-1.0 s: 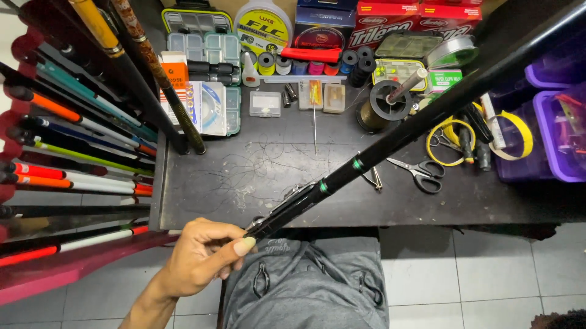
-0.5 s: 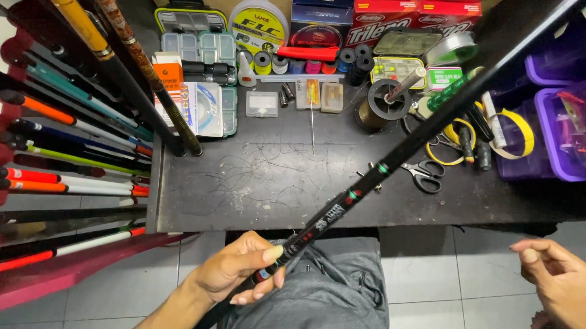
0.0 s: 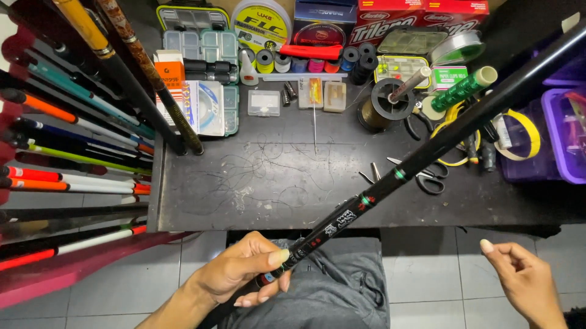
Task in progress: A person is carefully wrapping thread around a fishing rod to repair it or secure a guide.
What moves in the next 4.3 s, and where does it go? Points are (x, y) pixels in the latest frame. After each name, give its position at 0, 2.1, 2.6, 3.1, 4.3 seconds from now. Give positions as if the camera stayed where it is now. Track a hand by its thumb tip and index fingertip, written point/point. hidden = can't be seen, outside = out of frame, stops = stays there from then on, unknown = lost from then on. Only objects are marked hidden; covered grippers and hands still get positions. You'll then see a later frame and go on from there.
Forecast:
black fishing rod with green bands and metal reel seat: (365, 201) (331, 197) (334, 234) (334, 224) (362, 123)
left hand: (285, 257)/(286, 291) (229, 259)/(221, 254) (219, 280)/(215, 275) (251, 269)/(252, 294) (289, 204)/(294, 225)

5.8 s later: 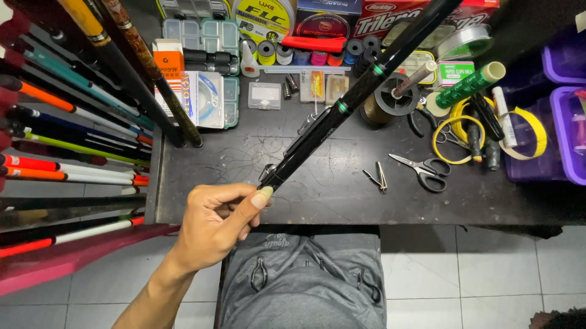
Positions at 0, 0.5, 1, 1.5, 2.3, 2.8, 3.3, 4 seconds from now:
black fishing rod with green bands and metal reel seat: (342, 107) (333, 101) (392, 137) (402, 157) (320, 202) (313, 241) (346, 157) (381, 118)
left hand: (265, 195)/(263, 218) (258, 195)/(262, 210) (293, 208)/(287, 212) (298, 216)/(289, 221) (236, 247)/(228, 243) (221, 273)/(219, 267) (262, 227)/(262, 248) (288, 212)/(298, 245)

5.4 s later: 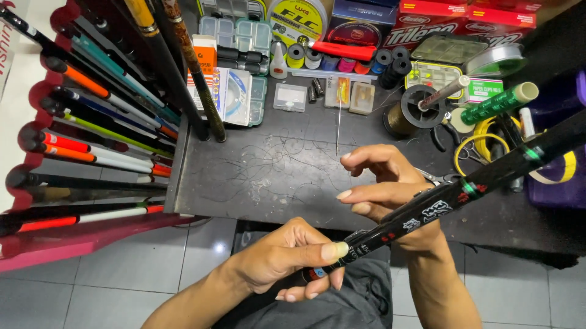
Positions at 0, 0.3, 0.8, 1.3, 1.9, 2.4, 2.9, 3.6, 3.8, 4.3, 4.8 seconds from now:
black fishing rod with green bands and metal reel seat: (468, 189) (463, 181) (484, 206) (453, 175) (438, 173) (426, 153) (415, 123) (371, 105) (375, 107) (388, 123) (433, 131)
left hand: (339, 250)/(338, 287) (338, 246)/(338, 283) (353, 257)/(350, 293) (333, 245)/(334, 287) (342, 256)/(350, 297) (335, 232)/(344, 272) (328, 209)/(333, 240) (301, 198)/(306, 219) (304, 196)/(305, 220) (314, 206)/(304, 237) (339, 216)/(333, 238)
right hand: (355, 207)/(344, 197) (339, 209)/(328, 201) (342, 197)/(330, 187) (366, 213)/(359, 201) (364, 212)/(360, 208) (407, 232)/(401, 225) (556, 317)/(537, 321) (539, 303)/(539, 317) (502, 288)/(499, 301) (415, 254)/(412, 250) (386, 236)/(337, 167)

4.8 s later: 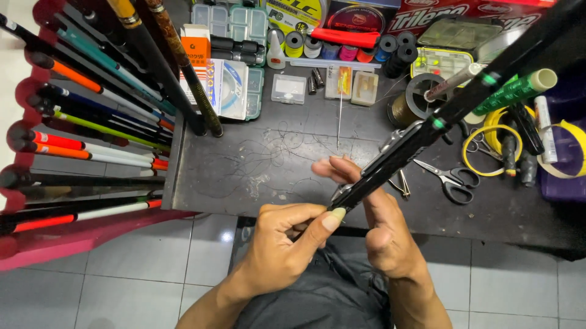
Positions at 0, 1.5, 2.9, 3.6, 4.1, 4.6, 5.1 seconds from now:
black fishing rod with green bands and metal reel seat: (438, 124) (452, 86) (463, 100) (468, 93) (469, 92) (470, 98) (465, 97)
left hand: (335, 216)/(329, 238) (337, 196)/(343, 220) (340, 231)/(344, 227) (342, 222)/(334, 208) (344, 213)/(330, 196) (348, 222)/(346, 209) (344, 217)/(347, 201)
right hand: (382, 240)/(334, 163) (390, 250)/(394, 243) (406, 236)/(407, 235) (414, 235)/(416, 231) (413, 231)/(416, 228) (411, 232)/(413, 229) (406, 234)/(409, 232)

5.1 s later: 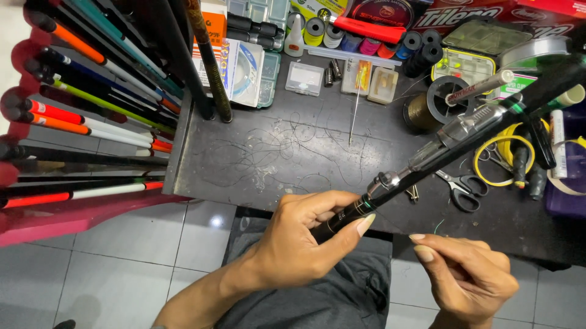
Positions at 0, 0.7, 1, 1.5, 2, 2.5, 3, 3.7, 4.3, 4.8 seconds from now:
black fishing rod with green bands and metal reel seat: (516, 108) (519, 118) (515, 117) (514, 120) (523, 106) (515, 101) (521, 112) (512, 119) (517, 130) (521, 131)
left hand: (367, 222)/(369, 205) (373, 234)/(380, 222) (369, 222)/(374, 232) (376, 232)/(357, 208) (375, 227)/(353, 207) (371, 222)/(350, 204) (371, 230)/(371, 215) (371, 230)/(374, 211) (373, 232)/(367, 213) (375, 237)/(376, 221)
right hand: (419, 241)/(422, 239) (417, 239)/(420, 236) (415, 240)/(418, 236) (414, 239)/(417, 235) (437, 254)/(432, 245) (438, 252)/(440, 247) (432, 247)/(433, 243) (427, 247)/(430, 242) (427, 246)/(431, 241) (423, 248)/(427, 244)

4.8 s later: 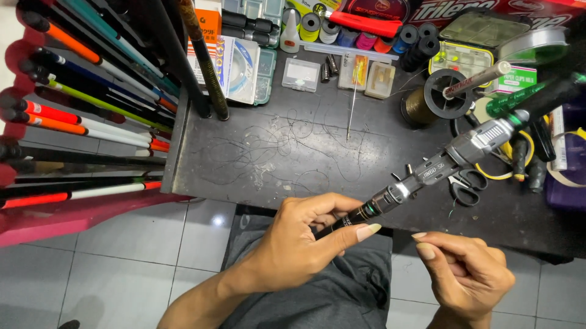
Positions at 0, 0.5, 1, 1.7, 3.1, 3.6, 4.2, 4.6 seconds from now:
black fishing rod with green bands and metal reel seat: (515, 120) (531, 131) (534, 125) (523, 107) (534, 130) (541, 138) (532, 122) (539, 119)
left hand: (370, 230)/(372, 214) (374, 230)/(365, 208) (375, 234)/(377, 223) (368, 220)/(353, 203) (373, 234)/(368, 218) (380, 241)/(375, 213) (368, 234)/(374, 218) (370, 218)/(362, 200)

